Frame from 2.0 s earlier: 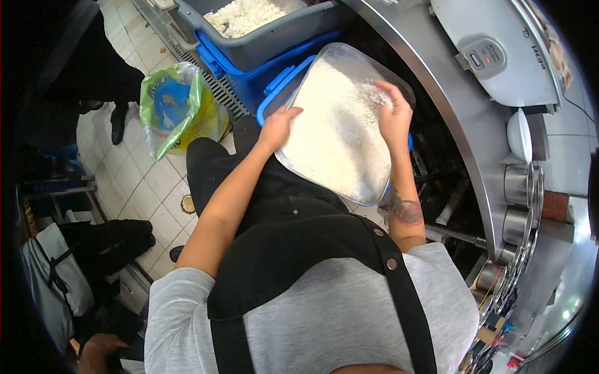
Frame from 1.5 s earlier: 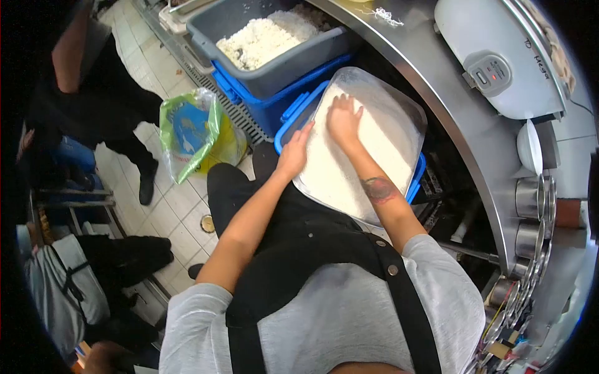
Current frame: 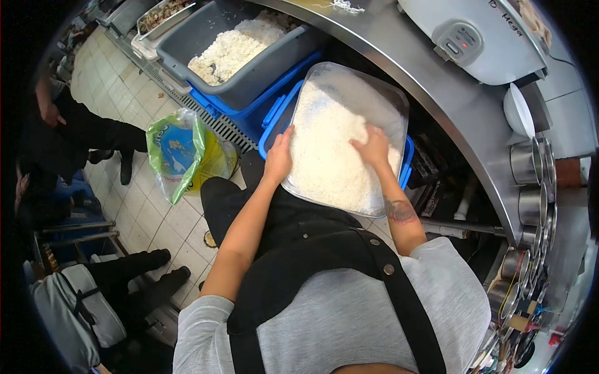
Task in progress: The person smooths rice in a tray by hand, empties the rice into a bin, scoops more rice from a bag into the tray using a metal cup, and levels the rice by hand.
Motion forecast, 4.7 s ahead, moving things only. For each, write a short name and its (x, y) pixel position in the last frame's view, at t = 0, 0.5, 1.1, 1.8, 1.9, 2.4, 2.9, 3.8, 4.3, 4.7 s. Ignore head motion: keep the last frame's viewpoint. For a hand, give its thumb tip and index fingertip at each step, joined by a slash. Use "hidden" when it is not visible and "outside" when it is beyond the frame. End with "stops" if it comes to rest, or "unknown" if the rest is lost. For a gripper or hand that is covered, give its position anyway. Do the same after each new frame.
rectangular metal tray: (346, 139) (346, 139) (347, 138) (348, 139) (347, 139) (347, 143) (342, 185) (354, 197) (360, 151) (352, 141)
left hand: (283, 148)/(291, 126) (284, 148)/(292, 126) (287, 146)/(293, 128) (287, 145)/(291, 122) (286, 146)/(287, 124) (288, 140)/(289, 126) (272, 170)/(279, 163) (272, 163)/(278, 176) (283, 149)/(274, 138) (220, 168)/(206, 159)
right hand: (355, 141)/(366, 129) (365, 96)/(372, 88) (353, 100)/(347, 95) (335, 129)/(334, 118) (351, 107)/(351, 98) (402, 154)/(400, 158) (405, 198)/(404, 204) (410, 214)/(403, 210) (415, 177)/(419, 164) (400, 180)/(411, 165)

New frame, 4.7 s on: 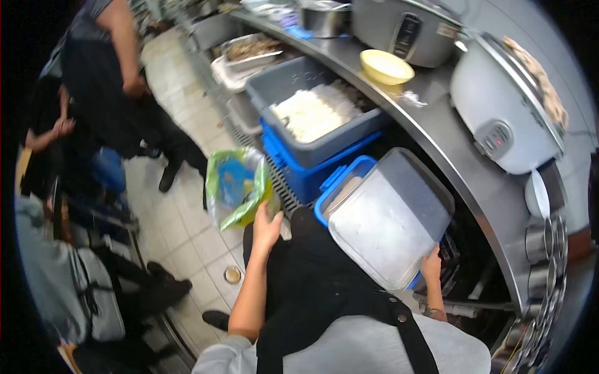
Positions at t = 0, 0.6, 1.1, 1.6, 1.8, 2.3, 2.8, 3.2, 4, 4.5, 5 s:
metal cup: hidden hidden (251, 198) (251, 198) (251, 198) (237, 202) hidden hidden (249, 199) (248, 190) (270, 179)
left hand: (281, 214)/(268, 201) (253, 230)/(241, 220) (229, 188)/(223, 184) (258, 198)/(261, 202) (251, 203)/(256, 206) (238, 207)/(233, 212) (254, 200)/(247, 202) (258, 202)/(254, 204) (243, 204)/(248, 204) (242, 198)/(246, 191) (258, 183)/(264, 178)
right hand: (428, 258)/(439, 245) (426, 253)/(436, 246) (376, 224)/(388, 202) (373, 214)/(385, 201) (370, 212)/(383, 199) (368, 210)/(382, 199) (369, 212)/(383, 199) (369, 211)/(384, 199) (373, 215)/(384, 200) (375, 217)/(386, 200) unknown

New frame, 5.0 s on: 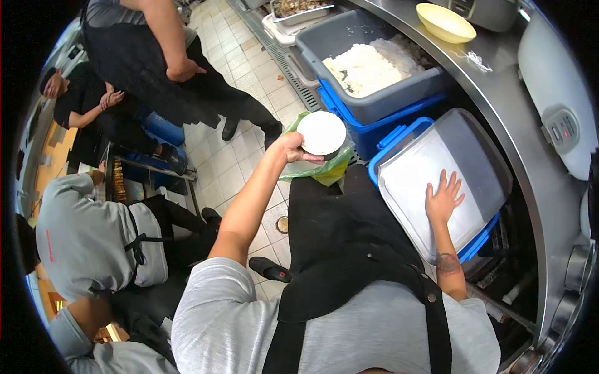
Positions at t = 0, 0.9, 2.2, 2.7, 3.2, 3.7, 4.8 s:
metal cup: (321, 134) (454, 128) (340, 152) (309, 159) hidden hidden (317, 137)
green and yellow plastic rice bag: (320, 157) (320, 157) (320, 157) (319, 157) (310, 151) (308, 148) (301, 147)
left hand: (310, 137)/(317, 132) (432, 138)/(446, 110) (294, 130)/(278, 126) (276, 150)/(280, 149) (276, 146)/(281, 145) (274, 137)/(282, 141) (259, 140)/(268, 139)

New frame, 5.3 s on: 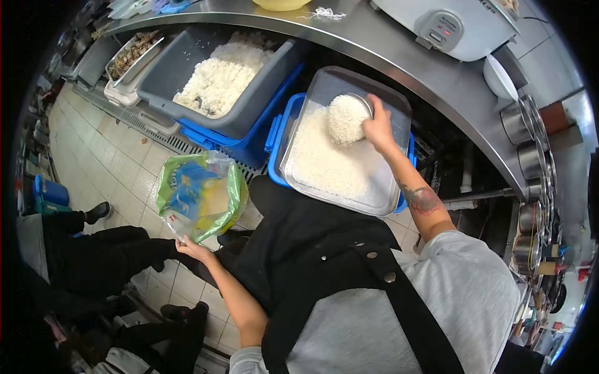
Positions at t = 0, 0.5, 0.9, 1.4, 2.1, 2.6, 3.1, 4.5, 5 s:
metal cup: (350, 116) (379, 97) (370, 99) (193, 180) hidden hidden hidden hidden hidden
left hand: (182, 236)/(176, 237) (185, 234)/(182, 235) (186, 231)/(183, 234) (174, 248)/(177, 243) (175, 222)/(168, 234) (286, 153)/(283, 143) (294, 164)/(289, 165) (292, 173)/(286, 172) (292, 173)/(286, 172)
right hand: (368, 121)/(369, 95) (387, 114)/(383, 85) (378, 113)/(387, 93) (206, 170)/(203, 172) (412, 150)/(422, 144) (405, 161)/(411, 149) (404, 160)/(408, 147) (351, 180)/(344, 171) (344, 148)/(342, 138)

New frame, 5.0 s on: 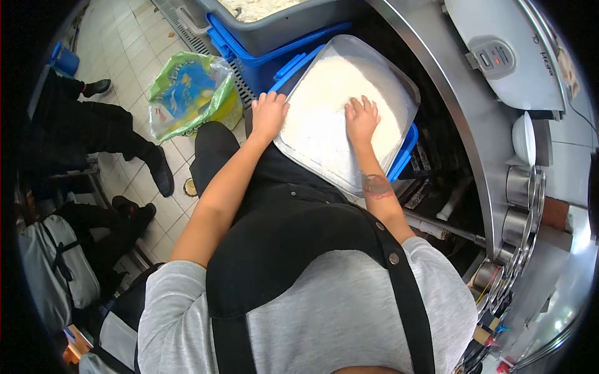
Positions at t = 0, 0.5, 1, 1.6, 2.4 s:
right hand: (347, 109)/(351, 99) (369, 134)/(365, 122) (369, 135)/(383, 125) (342, 109)/(345, 101) (352, 99)/(355, 88)

